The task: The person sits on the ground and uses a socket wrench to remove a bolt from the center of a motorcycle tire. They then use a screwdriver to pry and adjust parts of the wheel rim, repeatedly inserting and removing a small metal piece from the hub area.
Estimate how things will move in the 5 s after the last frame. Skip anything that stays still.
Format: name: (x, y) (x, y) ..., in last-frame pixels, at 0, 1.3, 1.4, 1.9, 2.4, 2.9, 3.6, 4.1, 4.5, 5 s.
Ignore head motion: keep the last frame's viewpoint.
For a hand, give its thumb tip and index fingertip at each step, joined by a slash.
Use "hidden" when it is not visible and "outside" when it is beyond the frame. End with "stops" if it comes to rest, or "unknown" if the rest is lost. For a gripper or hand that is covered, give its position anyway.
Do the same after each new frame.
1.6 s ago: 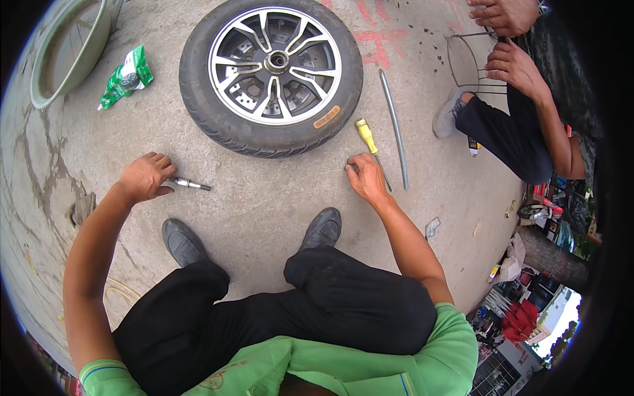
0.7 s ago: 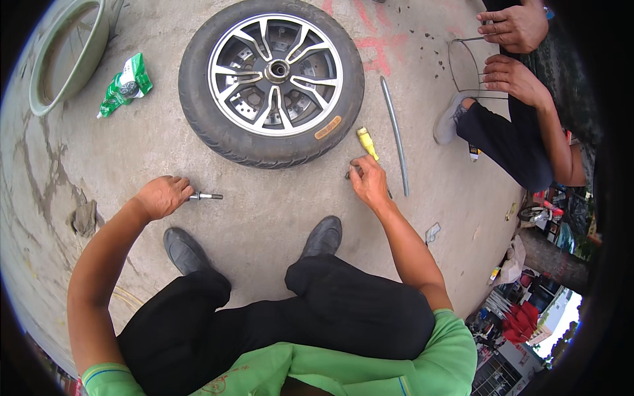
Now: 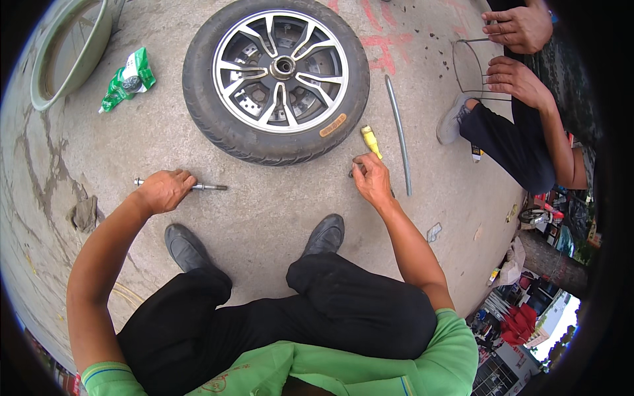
motorcycle wheel with tire: (276, 77) (276, 77) (276, 77) (276, 77) (276, 77) (276, 77) (276, 77) (276, 77) (277, 77) (287, 69)
long steel axle bolt: (181, 185) (250, 169) (267, 184) (248, 173) (256, 184) (293, 182) (293, 181) (305, 185) (306, 193) (297, 196)
short shiny metal spacer: (143, 182) (204, 101) (170, 87) hidden hidden hidden (160, 156) stops
short dark metal spacer: (198, 186) (275, 201) (282, 203) (267, 204) (178, 130) (173, 162) stops
left hand: (187, 190)/(188, 185) (208, 107)/(218, 106) (176, 97)/(185, 93) (263, 214)/(269, 192) (187, 124)/(183, 138) (173, 171)/(175, 160) (178, 168)/(168, 133) (273, 173)/(296, 127) (276, 173)/(304, 120) (293, 159)/(322, 92)
right hand: (356, 167)/(356, 162) (280, 220)/(291, 217) (287, 221)/(299, 218) (269, 225)/(283, 222) (285, 216)/(300, 216) (320, 198)/(328, 198) (321, 196)/(325, 191) (319, 197)/(326, 199) (327, 208)/(335, 213) (319, 216)/(325, 217)

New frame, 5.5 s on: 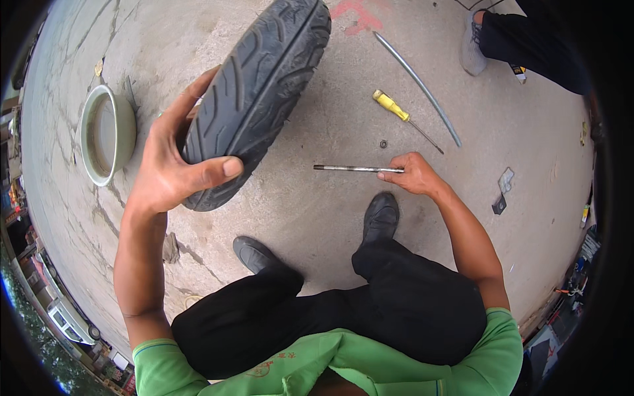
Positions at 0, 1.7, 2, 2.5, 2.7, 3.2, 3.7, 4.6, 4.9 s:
motorcycle wheel with tire: (256, 102) (165, 120) (168, 122) (188, 119) (274, 102) (306, 133) (318, 159) (325, 149) (290, 138)
long steel axle bolt: (360, 169) (248, 116) (244, 117) (249, 120) (221, 115) (245, 118) (281, 127) (273, 153) (271, 140)
left hand: (241, 162)/(219, 76) (64, 186)/(99, 125) (72, 182)/(109, 125) (128, 187)/(153, 114) (221, 219)/(200, 117) (332, 238)/(293, 138) (353, 259)/(352, 187) (298, 160)/(294, 149) (293, 145)/(284, 136)
right hand: (380, 176)/(395, 179) (282, 126)/(290, 124) (266, 124)/(272, 142) (278, 125)/(284, 139) (306, 109)/(299, 109) (322, 136)/(308, 132) (357, 161)/(341, 157) (378, 129)/(359, 131) (405, 122)/(396, 128)

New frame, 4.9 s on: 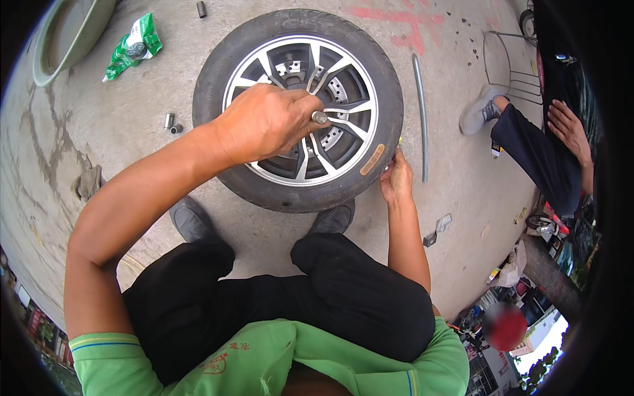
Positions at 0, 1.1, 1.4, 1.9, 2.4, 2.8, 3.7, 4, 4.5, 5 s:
motorcycle wheel with tire: (298, 111) (283, 93) stops
long steel axle bolt: (317, 117) (297, 101) stops
dark metal sleeve tube: (201, 10) (202, 7) (209, 10) (305, 179) (408, 164) (421, 149) (452, 125) (451, 125) (442, 128) (445, 145)
left hand: (317, 126)/(312, 112) (210, 17)/outside (207, 33)/outside (290, 188)/(318, 102) (359, 186)/(365, 135) (400, 148)/(392, 146) (427, 120)/(429, 136) (428, 126)/(425, 132) (419, 139)/(414, 122) (423, 146)/(418, 139)
right hand: (398, 144)/(385, 144) (370, 141)/(366, 140) (377, 138)/(375, 132) (319, 189)/(325, 153) (406, 178)/(418, 146) (422, 155)/(427, 126) (443, 143)/(455, 132) (441, 142)/(452, 130) (447, 143)/(463, 116) (445, 165)/(445, 123)

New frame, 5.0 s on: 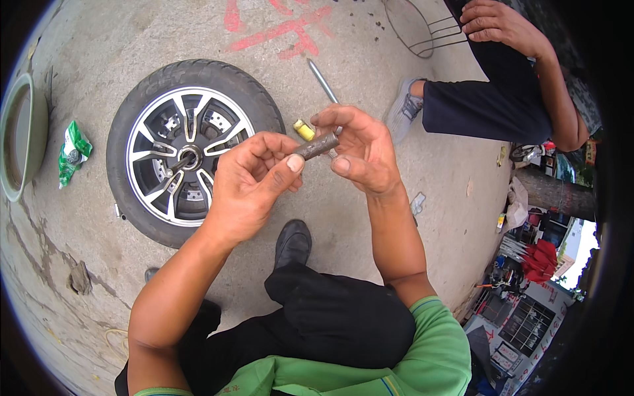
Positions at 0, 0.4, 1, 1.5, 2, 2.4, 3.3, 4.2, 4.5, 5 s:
dark metal sleeve tube: (317, 148) (306, 142) (302, 132) (298, 127) (293, 131) (294, 131) (292, 132) (289, 132) stops
left hand: (298, 159)/(298, 152) (294, 156)/(290, 149) (290, 148)/(283, 145) (291, 143)/(283, 142) (285, 149)/(275, 139) (287, 153)/(275, 138) (286, 155)/(276, 140) (281, 155)/(270, 138) stops
right hand: (332, 166)/(320, 121) (332, 136)/(321, 128) (320, 143)/(326, 128) (309, 139)/(319, 125) (316, 137)/(323, 114) (310, 143)/(318, 129) (306, 145)/(319, 124) (295, 157)/(294, 144) (301, 152)/(300, 138) (310, 142)/(310, 127)

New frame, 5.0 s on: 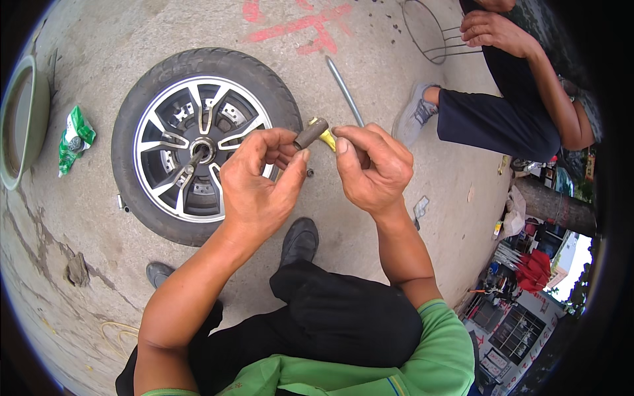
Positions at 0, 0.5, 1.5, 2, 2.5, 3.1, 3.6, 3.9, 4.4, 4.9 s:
dark metal sleeve tube: (311, 134) (282, 153) (255, 172) (263, 175) (266, 171) (263, 162) (270, 172) (269, 173) (275, 172) (262, 172)
left hand: (305, 155)/(290, 137) (273, 168)/(273, 150) (260, 187)/(249, 160) (262, 185)/(257, 172) (262, 186)/(256, 179) (261, 179)/(260, 173) (265, 183)/(266, 174) (266, 186)/(264, 171) (263, 222)/(254, 194) (174, 261)/(165, 229)
right hand: (335, 144)/(337, 129) (296, 154)/(294, 138) (266, 181)/(261, 164) (277, 183)/(272, 167) (280, 175)/(276, 155) (287, 170)/(285, 152) (282, 179)/(280, 160) (283, 179)/(282, 164) (287, 177)/(288, 163) (275, 180)/(274, 162)

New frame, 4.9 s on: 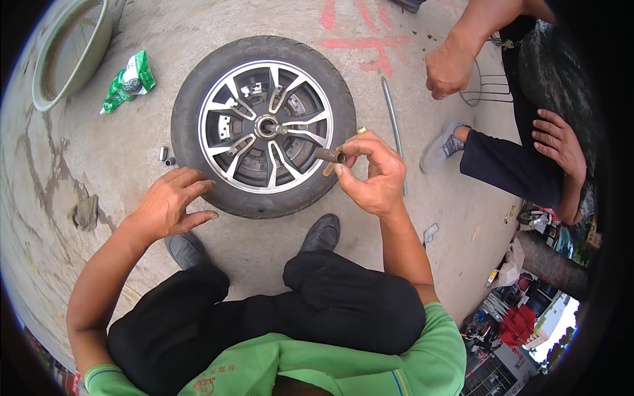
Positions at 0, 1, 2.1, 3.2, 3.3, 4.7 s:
dark metal sleeve tube: (330, 155) (298, 126) (291, 137) (298, 140) (298, 140) (286, 174)
right hand: (338, 166)/(344, 149) (294, 140)/(294, 123) (279, 138)/(279, 123) (289, 143)/(289, 129) (289, 143)/(289, 129) (279, 179)/(301, 189)

